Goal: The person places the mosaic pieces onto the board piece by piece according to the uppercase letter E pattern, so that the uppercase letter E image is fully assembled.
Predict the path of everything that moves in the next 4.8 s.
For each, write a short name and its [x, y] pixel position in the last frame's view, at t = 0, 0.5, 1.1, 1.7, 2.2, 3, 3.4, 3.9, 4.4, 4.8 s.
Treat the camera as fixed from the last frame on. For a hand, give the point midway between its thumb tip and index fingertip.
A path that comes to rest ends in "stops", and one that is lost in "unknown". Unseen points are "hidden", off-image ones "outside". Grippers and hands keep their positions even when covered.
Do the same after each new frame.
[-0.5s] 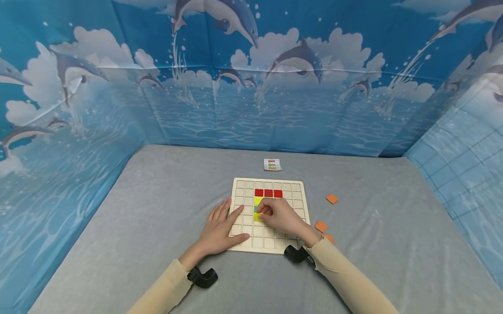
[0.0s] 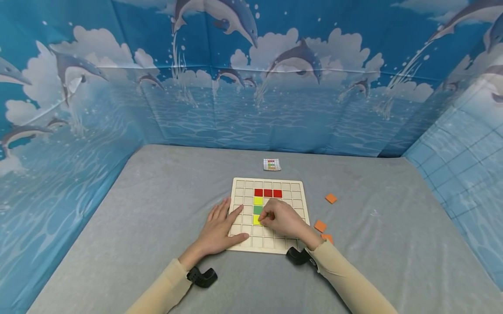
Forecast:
orange square tile: [321, 226] [321, 226] [321, 226] [320, 224] [285, 223] [258, 230] stops
right hand: [268, 221] [286, 225] [325, 226] [326, 225] [293, 225] [267, 231] [270, 237] [310, 236] [337, 243] [332, 241]

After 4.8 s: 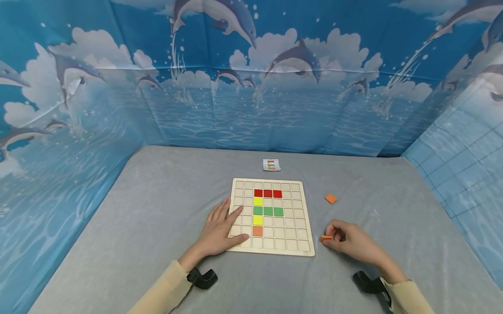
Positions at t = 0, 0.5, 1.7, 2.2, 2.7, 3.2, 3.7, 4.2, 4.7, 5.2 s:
orange square tile: [326, 238] [297, 228] [269, 231] stops
orange square tile: [331, 199] [331, 199] [331, 199] [331, 199] [331, 199] [331, 199] [331, 198] [331, 200] [320, 203] [285, 228]
right hand: [332, 241] [304, 230] [279, 232] [279, 231] [281, 233] [317, 201] [337, 196] [338, 200] [326, 203] [293, 229]

